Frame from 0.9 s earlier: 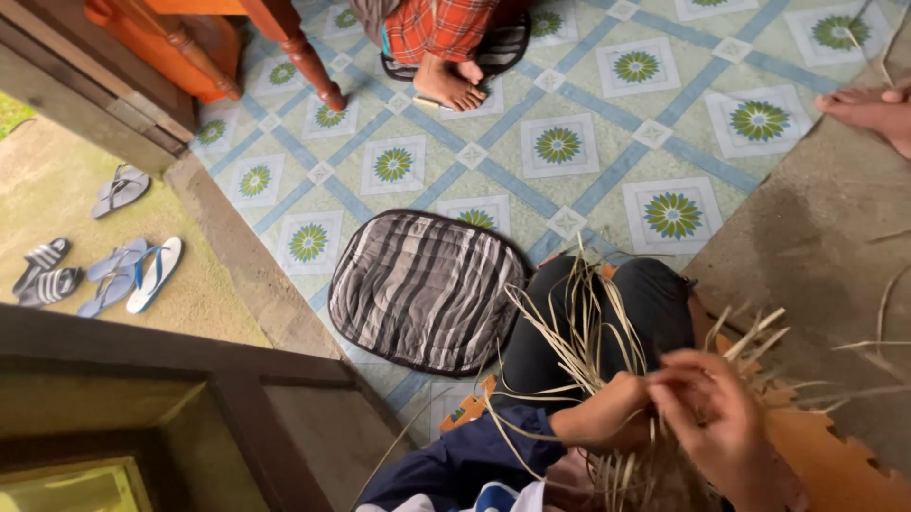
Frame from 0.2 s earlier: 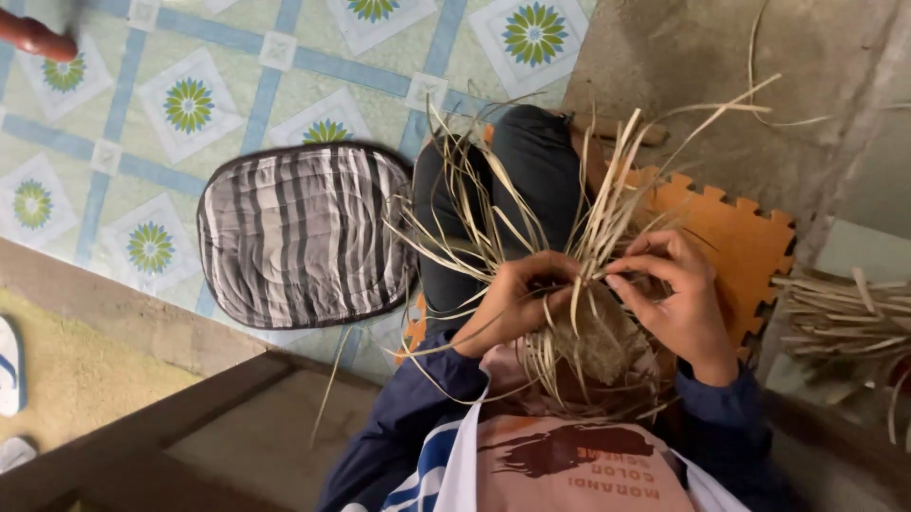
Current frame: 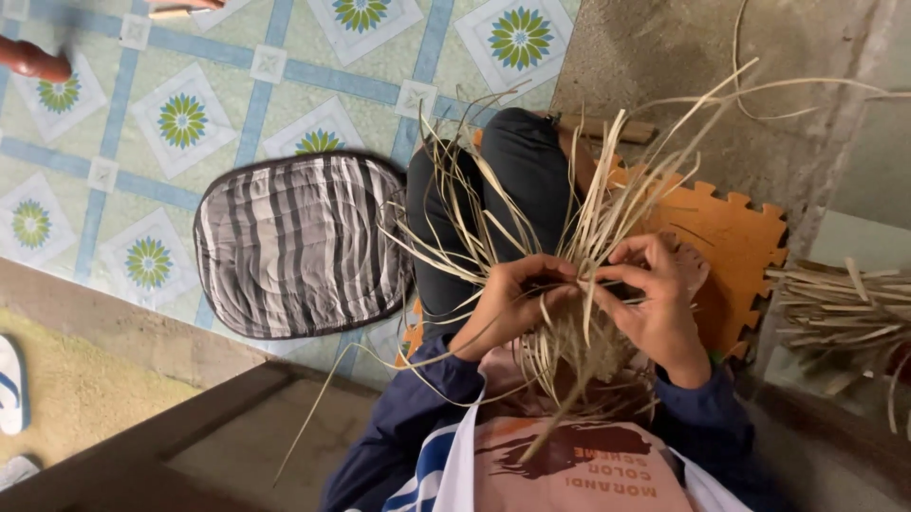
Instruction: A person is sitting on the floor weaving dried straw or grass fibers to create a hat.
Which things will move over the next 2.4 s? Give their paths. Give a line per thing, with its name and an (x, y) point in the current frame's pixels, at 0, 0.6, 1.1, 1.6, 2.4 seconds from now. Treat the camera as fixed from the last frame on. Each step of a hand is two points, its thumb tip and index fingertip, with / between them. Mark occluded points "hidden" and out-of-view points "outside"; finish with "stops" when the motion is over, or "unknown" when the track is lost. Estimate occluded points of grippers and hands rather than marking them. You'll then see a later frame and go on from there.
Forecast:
partly woven straw hat: (584, 327) (582, 322) (581, 323) (563, 310) (561, 298)
left hand: (578, 293)/(580, 272) (569, 282)/(565, 274) (559, 273)/(546, 271) (563, 265)/(536, 256) (564, 264)/(537, 254)
right hand: (592, 284)/(597, 280) (572, 271)/(577, 266) (563, 264)/(570, 261) (567, 285)/(571, 278) (580, 265)/(580, 256)

